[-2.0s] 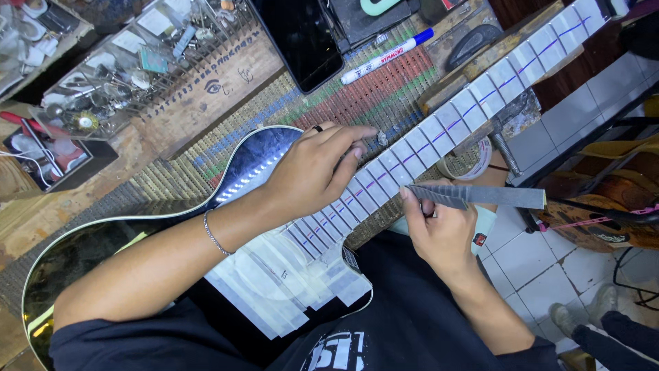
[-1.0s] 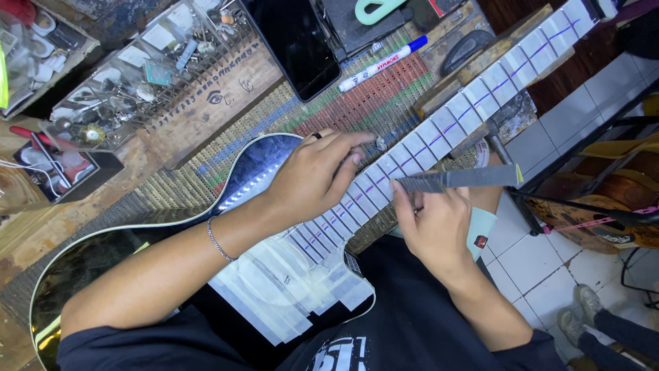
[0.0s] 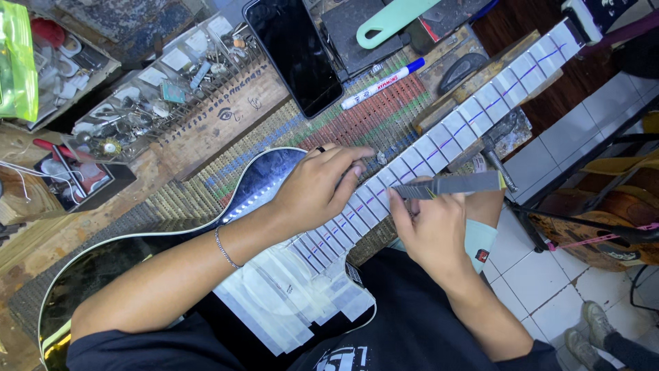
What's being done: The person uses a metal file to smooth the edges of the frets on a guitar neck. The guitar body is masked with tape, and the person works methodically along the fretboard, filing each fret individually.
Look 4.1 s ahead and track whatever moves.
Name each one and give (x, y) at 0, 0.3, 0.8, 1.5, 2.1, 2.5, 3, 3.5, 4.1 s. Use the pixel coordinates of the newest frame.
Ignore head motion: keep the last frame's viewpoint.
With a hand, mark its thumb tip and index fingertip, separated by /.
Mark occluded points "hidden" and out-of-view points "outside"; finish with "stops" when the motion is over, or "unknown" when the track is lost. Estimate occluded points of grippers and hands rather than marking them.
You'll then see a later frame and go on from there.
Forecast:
folded gray sandpaper strip: (445, 185) (434, 175) (442, 190) (447, 242) (388, 221) (367, 215) (374, 224) (354, 204) (424, 235)
right hand: (388, 189)/(406, 215) (384, 191)/(405, 213) (391, 193)/(409, 218) (409, 207)/(408, 204) (407, 201)/(396, 197) (390, 194)/(386, 189) (399, 207)/(397, 202) (382, 189)/(381, 185) (430, 240)/(422, 236)

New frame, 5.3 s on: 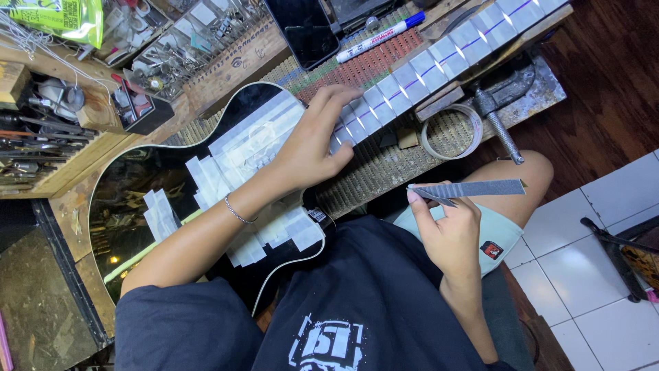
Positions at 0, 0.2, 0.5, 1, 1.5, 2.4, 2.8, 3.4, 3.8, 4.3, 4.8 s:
folded gray sandpaper strip: (463, 190) (465, 186) (457, 189) (416, 149) (401, 129) (382, 107) (385, 119) (390, 106) (393, 104) (391, 102) (383, 86)
left hand: (348, 142)/(364, 90) (352, 143)/(366, 94) (347, 135)/(360, 95) (347, 96)/(360, 83) (335, 96)/(351, 85) (336, 95)/(352, 85) (332, 94)/(348, 85) (333, 75)/(344, 68) stops
right hand: (413, 192)/(413, 189) (415, 192)/(416, 188) (410, 187)/(409, 184) (359, 148)/(362, 150) (348, 131)/(352, 138) (335, 115)/(334, 150) (336, 119)/(337, 159) (345, 117)/(358, 159) (344, 124)/(360, 158) (346, 121)/(358, 155) (344, 103)/(349, 139)

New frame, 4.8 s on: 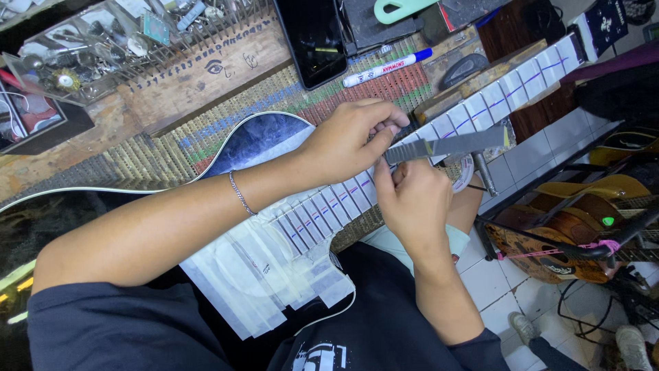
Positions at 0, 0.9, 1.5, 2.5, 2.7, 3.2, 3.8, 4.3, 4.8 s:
folded gray sandpaper strip: (443, 147) (454, 214) (425, 219) (426, 218) (406, 216) (376, 183) (372, 186) (368, 186) (375, 189)
left hand: (389, 128)/(404, 126) (390, 129)/(406, 119) (391, 127)/(409, 118) (392, 127)/(408, 118) (392, 126)/(409, 118) (392, 127)/(410, 119) (396, 127)/(410, 120) (380, 102)/(400, 96) (377, 96)/(398, 91)
right hand: (388, 153)/(398, 194) (405, 188)/(406, 191) (404, 190)/(398, 189) (405, 193)/(401, 190) (403, 191)/(396, 187) (397, 174)/(387, 171) (394, 181)/(390, 176) (394, 178)/(390, 172) (397, 187)/(391, 182)

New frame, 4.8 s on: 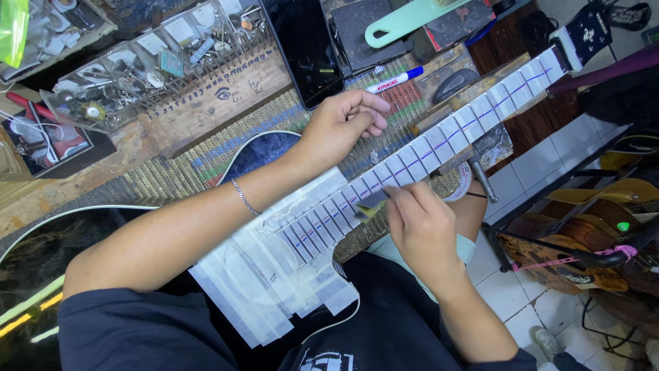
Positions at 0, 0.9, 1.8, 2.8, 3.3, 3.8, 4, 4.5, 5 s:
folded gray sandpaper strip: (373, 200) (365, 195) (487, 199) (476, 214) (465, 228) (465, 224) (459, 233) (476, 192) (476, 235)
left hand: (371, 114)/(390, 108) (370, 114)/(386, 107) (408, 161)/(421, 157) (415, 188)/(427, 178) (420, 177)/(429, 173) (416, 173)/(423, 173) (417, 192)/(426, 167) (407, 188)/(423, 167) (412, 198)/(424, 181)
right hand: (393, 197)/(387, 193) (388, 185)/(383, 179) (416, 193)/(412, 193) (446, 218)/(429, 182) (456, 258)/(424, 181) (448, 220)/(422, 177) (423, 198)/(421, 178) (423, 189)/(427, 179) (424, 201)/(430, 198)

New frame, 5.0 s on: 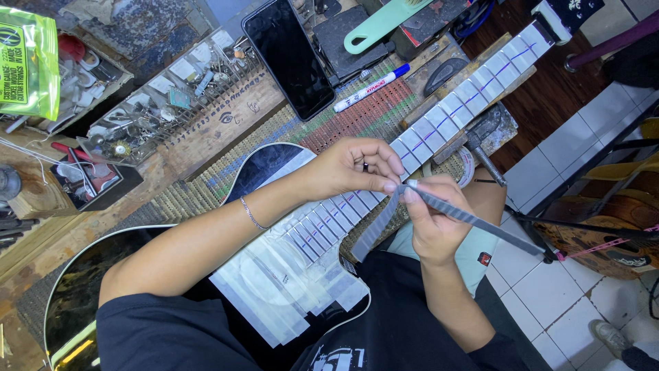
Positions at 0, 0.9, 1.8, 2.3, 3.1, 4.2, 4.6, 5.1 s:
folded gray sandpaper strip: (460, 215) (450, 210) (454, 201) (456, 218) (459, 206) (464, 197) (455, 196) (461, 204)
left hand: (393, 188)/(403, 170) (398, 187)/(406, 168) (400, 194)/(404, 153) (402, 197)/(409, 157) (399, 194)/(409, 158) (402, 187)/(407, 151) (399, 181)/(405, 167) (397, 188)/(393, 186)
right hand: (408, 190)/(414, 186) (418, 197)/(408, 179) (434, 194)/(428, 184) (422, 202)/(432, 203) (440, 198)/(462, 172) (423, 183)/(424, 176) (404, 177)/(407, 175) (411, 180)/(413, 180)

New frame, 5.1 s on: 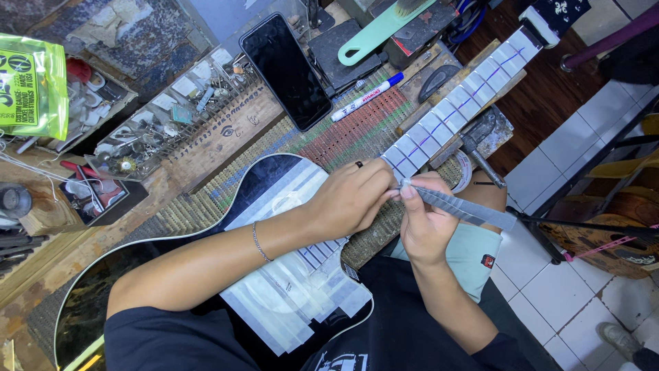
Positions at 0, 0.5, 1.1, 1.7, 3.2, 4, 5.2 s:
folded gray sandpaper strip: (456, 205) (454, 196) (452, 186) (436, 201) (425, 157) (421, 155) (414, 153)
left hand: (393, 192)/(390, 190) (390, 187)/(381, 187) (383, 170)/(384, 170) (366, 155)/(367, 155) (362, 152)/(365, 153) (361, 150)/(365, 153) (363, 147)/(366, 150)
right hand: (407, 184)/(409, 183) (397, 182)/(402, 178) (389, 168)/(393, 163) (393, 184)/(395, 186) (377, 173)/(398, 191) (371, 169)/(396, 191) (366, 169)/(389, 182)

